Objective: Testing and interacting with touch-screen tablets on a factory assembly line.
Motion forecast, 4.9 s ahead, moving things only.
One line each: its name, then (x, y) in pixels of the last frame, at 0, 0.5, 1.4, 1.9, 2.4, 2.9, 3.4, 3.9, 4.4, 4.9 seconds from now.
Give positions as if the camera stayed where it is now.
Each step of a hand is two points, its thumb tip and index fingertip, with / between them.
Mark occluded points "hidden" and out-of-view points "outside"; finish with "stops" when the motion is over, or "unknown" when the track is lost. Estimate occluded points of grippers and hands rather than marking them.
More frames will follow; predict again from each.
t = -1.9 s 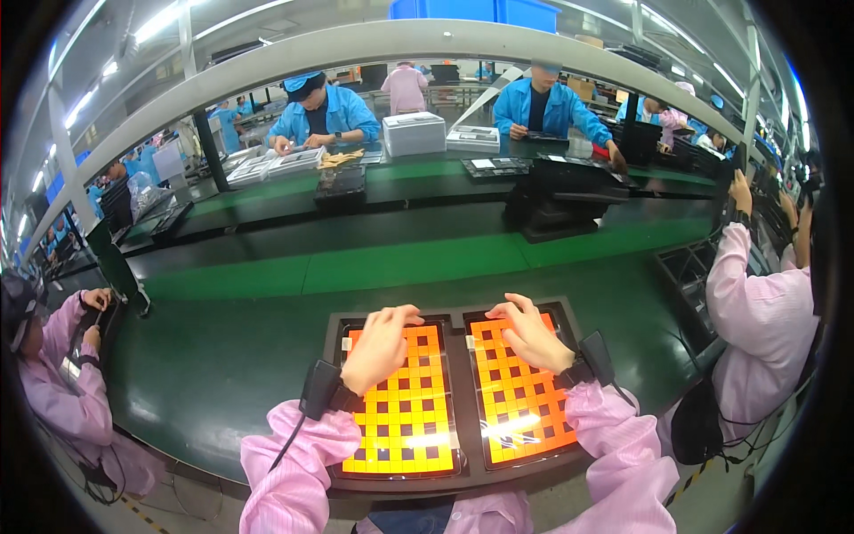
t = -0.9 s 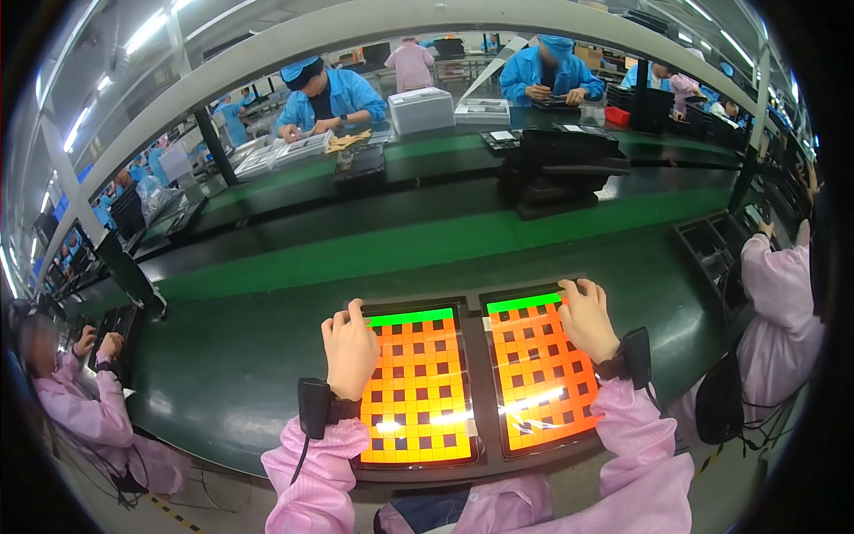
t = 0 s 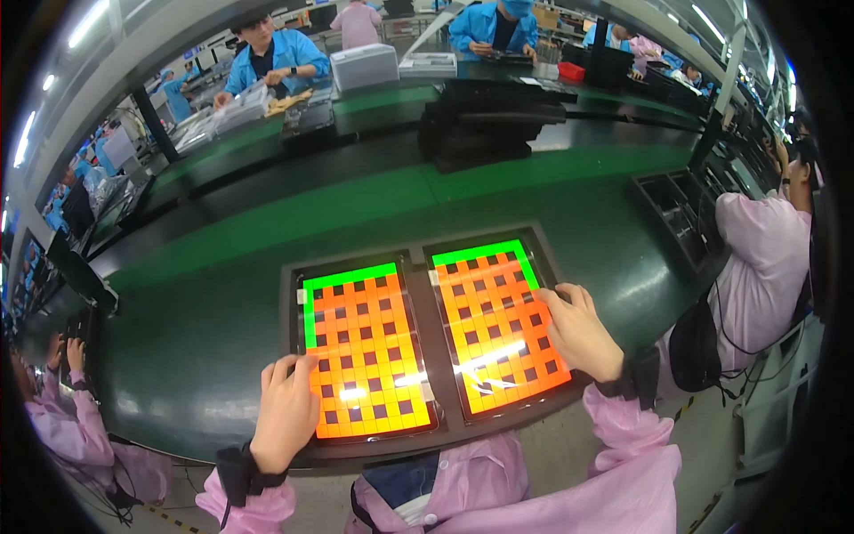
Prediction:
left hand: (305, 394)/(312, 363) (335, 469)/(326, 437) (379, 323)/(386, 281) (378, 329)/(389, 293) (384, 426)/(404, 386) (369, 321)/(375, 287) (340, 324)/(335, 293) (326, 349)/(319, 322) (315, 384)/(307, 347) (321, 418)/(310, 382)
right hand: (552, 325)/(544, 292) (563, 417)/(562, 378) (490, 304)/(474, 276) (460, 311)/(446, 284) (510, 409)/(481, 384) (466, 301)/(456, 269) (505, 292)/(500, 261) (515, 307)/(518, 280) (541, 337)/(535, 313) (548, 362)/(545, 330)

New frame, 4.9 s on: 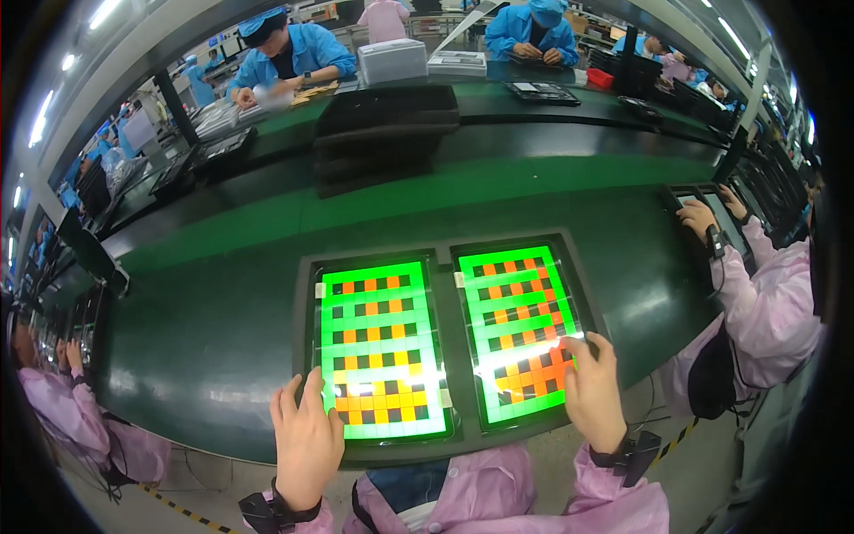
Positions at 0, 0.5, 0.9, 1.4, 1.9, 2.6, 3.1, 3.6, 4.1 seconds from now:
left hand: (333, 416)/(326, 378) (315, 430)/(318, 399) (323, 325)/(337, 290) (320, 408)/(339, 373) (361, 404)/(382, 356) (372, 332)/(394, 291) (341, 419)/(358, 381) (395, 460)/(409, 412) (393, 448)/(415, 410)
right hand: (571, 374)/(571, 340) (588, 393)/(577, 363) (590, 385)/(583, 354) (512, 295)/(502, 267) (544, 332)/(532, 299) (559, 375)/(537, 343) (552, 426)/(526, 392) (525, 398)/(496, 363) (574, 365)/(554, 330)

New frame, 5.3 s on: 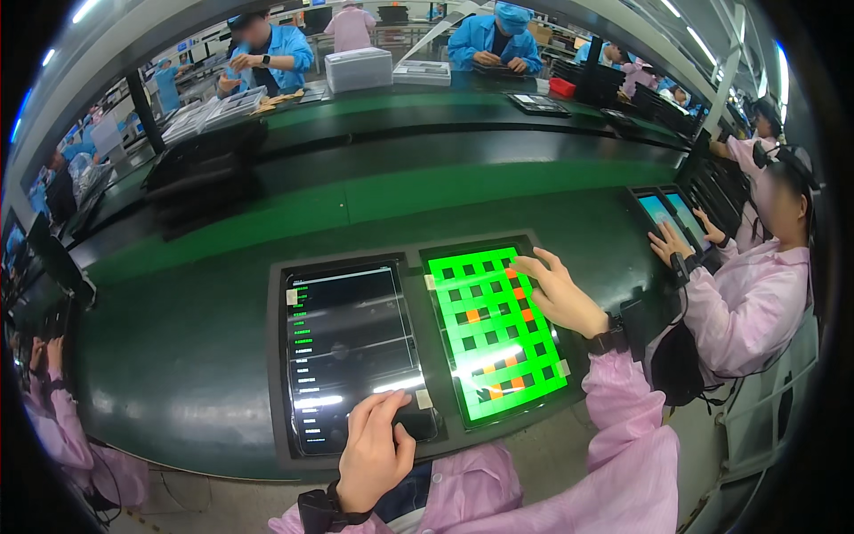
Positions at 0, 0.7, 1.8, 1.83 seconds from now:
black tray holding two tablets: (426, 342) (426, 342) (425, 296) (424, 286)
left hand: (397, 429)/(399, 393) (394, 431)/(398, 394) (348, 425)/(334, 428) (343, 408)/(330, 411)
right hand: (536, 290)/(520, 262) (527, 397)/(497, 370) (517, 390)/(509, 370) (510, 376)/(502, 355)

